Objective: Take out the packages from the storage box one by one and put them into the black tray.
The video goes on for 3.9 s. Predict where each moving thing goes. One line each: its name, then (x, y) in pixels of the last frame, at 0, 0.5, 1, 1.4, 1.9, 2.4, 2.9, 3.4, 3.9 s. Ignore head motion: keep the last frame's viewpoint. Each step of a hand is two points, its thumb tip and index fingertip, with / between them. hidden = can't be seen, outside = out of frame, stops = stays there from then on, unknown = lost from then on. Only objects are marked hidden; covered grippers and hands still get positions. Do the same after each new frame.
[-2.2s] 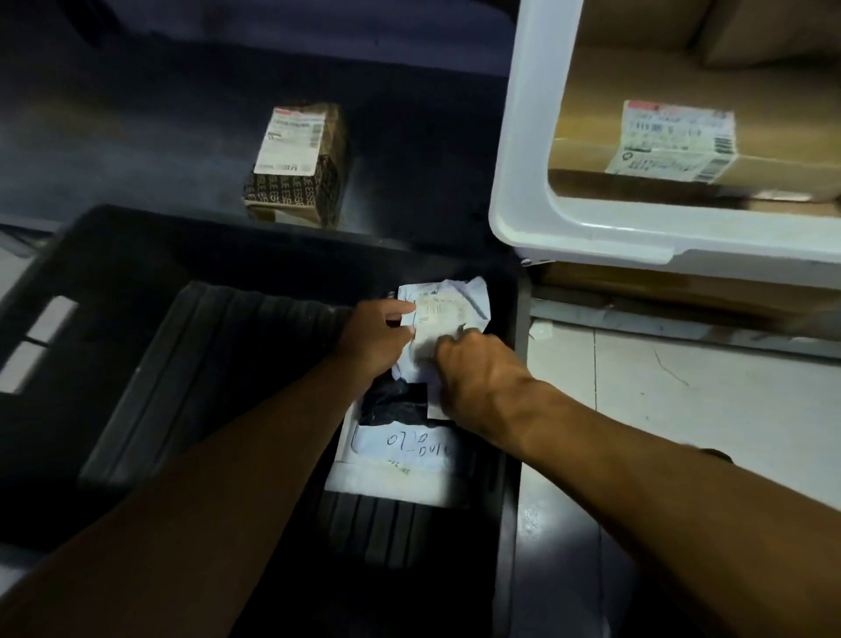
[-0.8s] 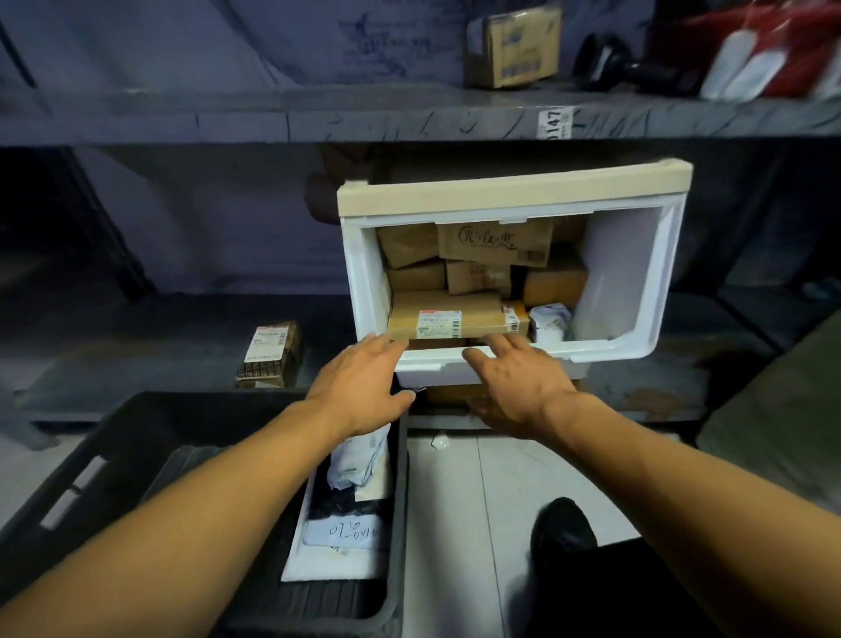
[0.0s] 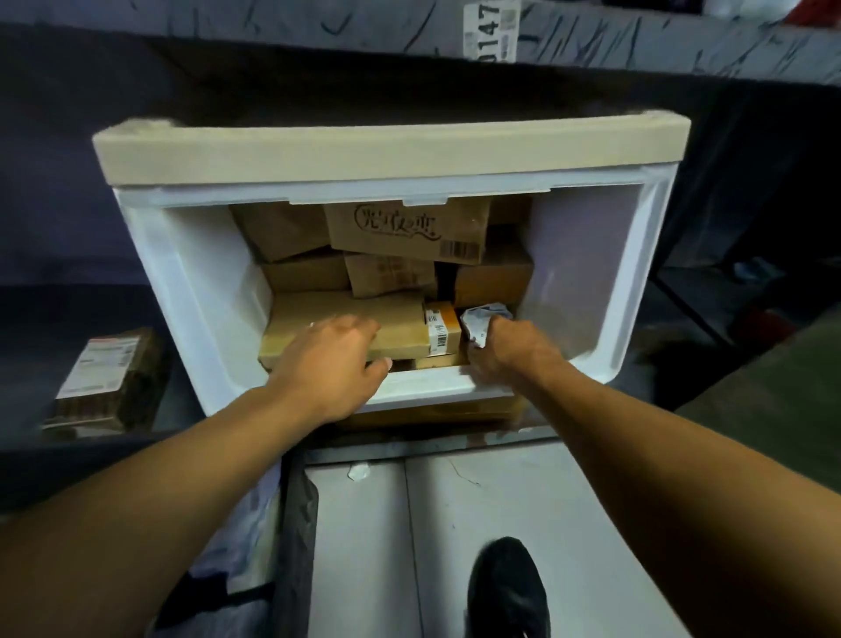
white plastic mailer with blue-marked label: (484, 322) (496, 303) (477, 303) (287, 372) (173, 316) (283, 351) (219, 352) (319, 347) (241, 366)
left hand: (392, 356)/(376, 330) (377, 346)/(366, 320) (439, 370)/(414, 302) (293, 374)/(304, 354) (145, 317)/(159, 300) (165, 358)/(143, 340) (260, 370)/(243, 321) (173, 347)/(158, 337) (281, 419)/(295, 358)
right hand: (463, 359)/(475, 345) (486, 325)/(488, 323) (496, 267)/(477, 286) (336, 269)/(321, 296) (278, 333)/(270, 326) (375, 297)/(368, 298) (297, 269)/(303, 284) (355, 313)/(359, 313) (236, 335)/(240, 334)

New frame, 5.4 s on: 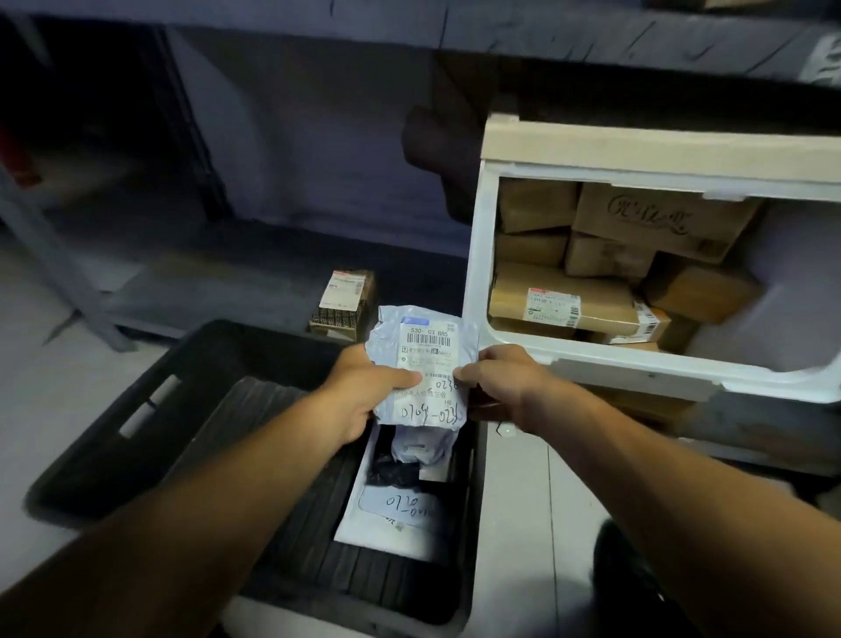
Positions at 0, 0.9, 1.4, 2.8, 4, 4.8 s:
white plastic mailer with blue-marked label: (420, 367) (427, 415) (426, 418) (439, 428) stops
cardboard box with printed Chinese logo: (664, 220) (664, 220) (664, 220) (664, 220) (632, 265) (545, 328)
left hand: (421, 383)/(417, 356) (430, 425)/(421, 409) (407, 423)/(398, 394) (582, 315)/(575, 242) (612, 218)/(587, 230) (494, 238)/(498, 246)
right hand: (458, 378)/(462, 373) (438, 437)/(433, 420) (441, 433)/(437, 412) (678, 305)/(697, 267) (762, 256)/(775, 240) (708, 280)/(654, 314)

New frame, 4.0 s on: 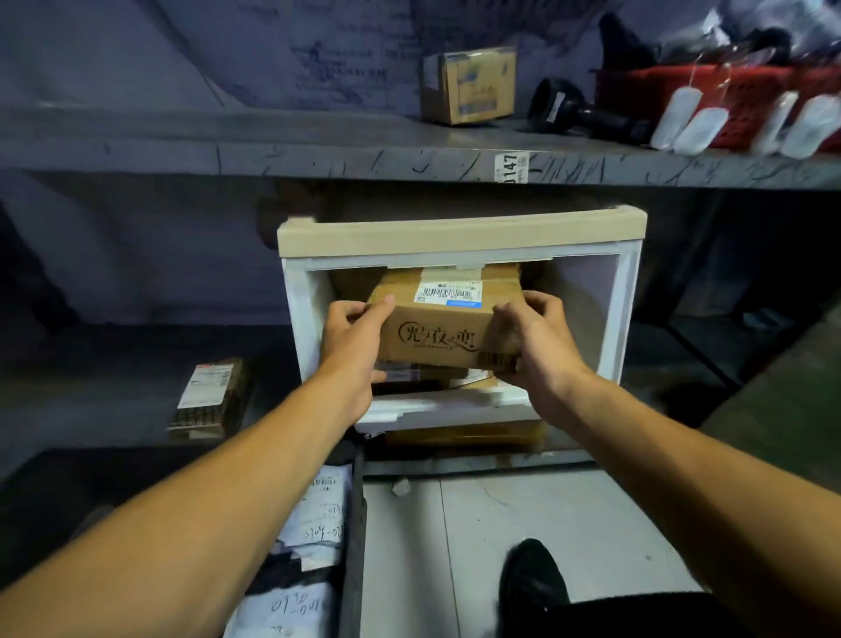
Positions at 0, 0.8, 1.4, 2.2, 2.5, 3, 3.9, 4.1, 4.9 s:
cardboard box with printed Chinese logo: (447, 320) (378, 390) (433, 364) (402, 372) (421, 368) (411, 389) (416, 374) (415, 373) (250, 449)
left hand: (390, 295)/(379, 305) (281, 331)/(290, 335) (332, 333)/(344, 360) (333, 344)/(354, 382) (313, 316)/(369, 368) (318, 321)/(357, 375) (336, 359)/(363, 357) (333, 383)/(346, 356) (168, 428)/(188, 424)
right hand: (498, 308)/(511, 293) (446, 339)/(427, 369) (478, 336)/(473, 348) (476, 311)/(442, 332) (505, 299)/(466, 350) (501, 319)/(464, 380) (481, 336)/(478, 330) (483, 339)/(470, 357) (319, 422)/(312, 424)

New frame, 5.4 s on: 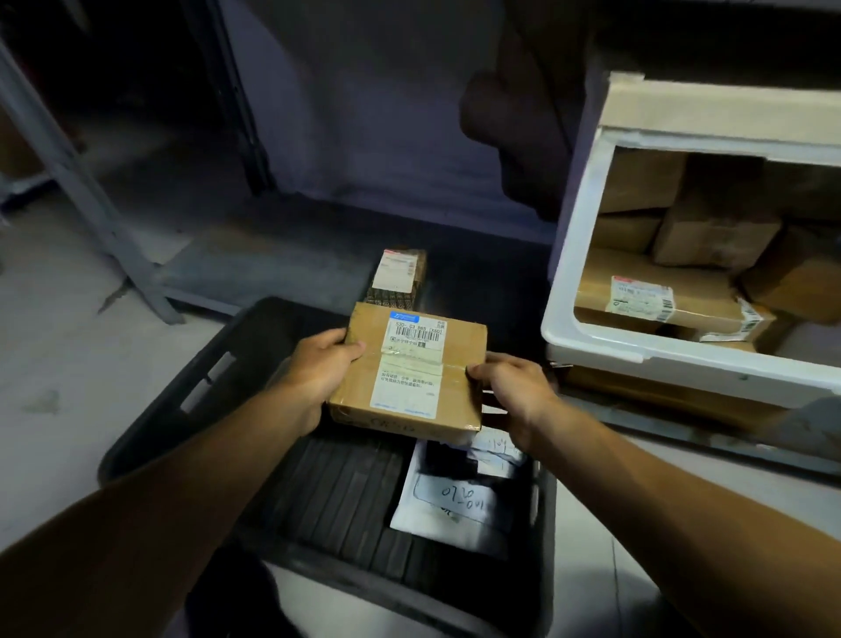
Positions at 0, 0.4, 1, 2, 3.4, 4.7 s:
cardboard box with printed Chinese logo: (410, 371) (374, 383) (378, 392) (411, 402) stops
cardboard box with scribbled label: (643, 180) (643, 180) (643, 180) (643, 180) (643, 180) (674, 204)
left hand: (363, 343)/(369, 332) (330, 364)/(334, 366) (344, 374)/(346, 361) (413, 365)/(399, 299) (649, 263)/(629, 196) (713, 198)/(671, 183)
right hand: (472, 373)/(466, 355) (414, 385)/(418, 382) (394, 397)/(397, 398) (452, 367)/(475, 314) (673, 254)/(696, 171) (685, 250)/(708, 159)

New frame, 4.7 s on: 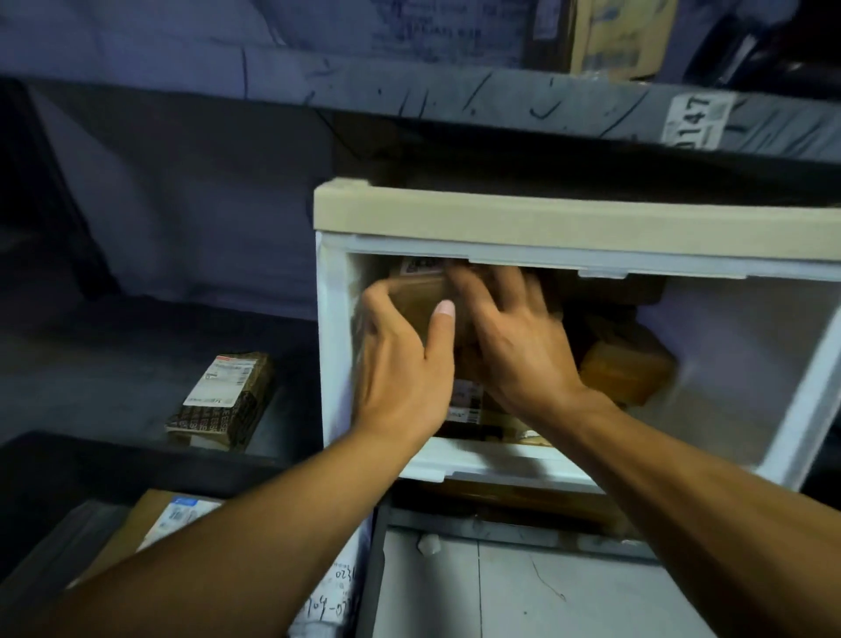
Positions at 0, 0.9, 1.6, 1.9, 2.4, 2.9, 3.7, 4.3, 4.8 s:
cardboard box with scribbled label: (424, 305) (519, 406) (441, 458) (447, 423) (397, 452) (376, 447) (325, 618) (356, 502) (318, 523)
left hand: (446, 300)/(411, 285) (462, 323)/(475, 328) (388, 365)/(417, 341) (377, 358)/(414, 382) (293, 318)/(341, 350) (259, 322)/(298, 357) (191, 281)/(367, 380) (224, 340)/(291, 387) (224, 348)/(295, 372)
right hand: (463, 349)/(452, 260) (539, 560)/(574, 365) (524, 323)/(481, 367) (561, 297)/(511, 328) (577, 318)/(515, 402) (490, 384)/(467, 391) (523, 376)/(461, 456) (548, 392)/(498, 485) (509, 385)/(465, 456)

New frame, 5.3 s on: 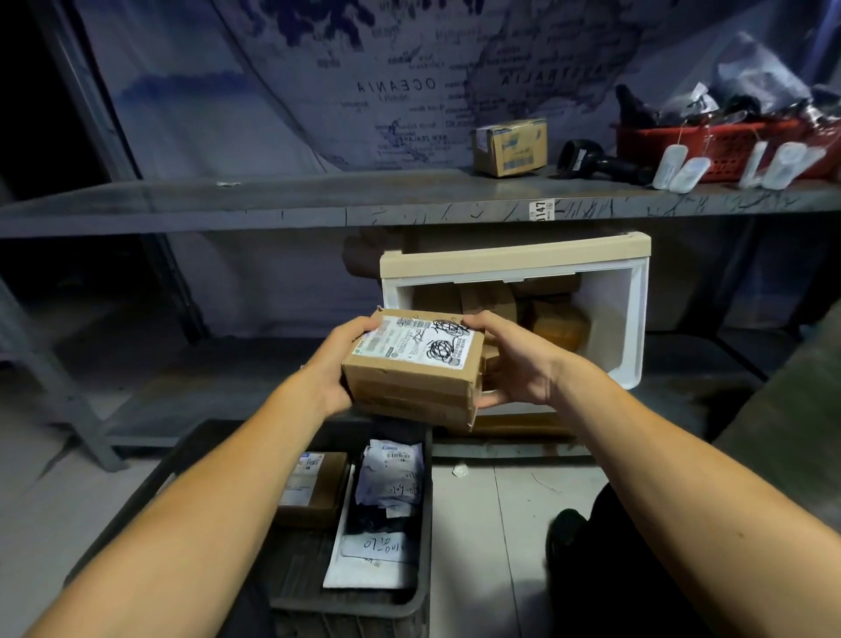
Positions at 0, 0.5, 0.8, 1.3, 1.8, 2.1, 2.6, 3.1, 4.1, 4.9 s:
cardboard box with scribbled label: (415, 366) (419, 341) (385, 367) (322, 430) (289, 503) (288, 538) (295, 546) (289, 536) hidden hidden
left hand: (380, 319)/(399, 334) (397, 332)/(406, 341) (362, 356)/(375, 359) (306, 411)/(318, 418) (282, 484)/(288, 493) (280, 520)/(289, 529) (286, 535)/(294, 537) (295, 503)/(283, 487) (451, 405)/(446, 364) (481, 328)/(459, 308)
right hand: (460, 324)/(449, 343) (439, 345)/(441, 348) (421, 348)/(414, 352) (357, 416)/(352, 414) (318, 492)/(323, 488) (311, 530)/(317, 527) (313, 542)/(324, 535) (317, 509)/(324, 501) (475, 403)/(481, 368) (493, 319)/(510, 294)

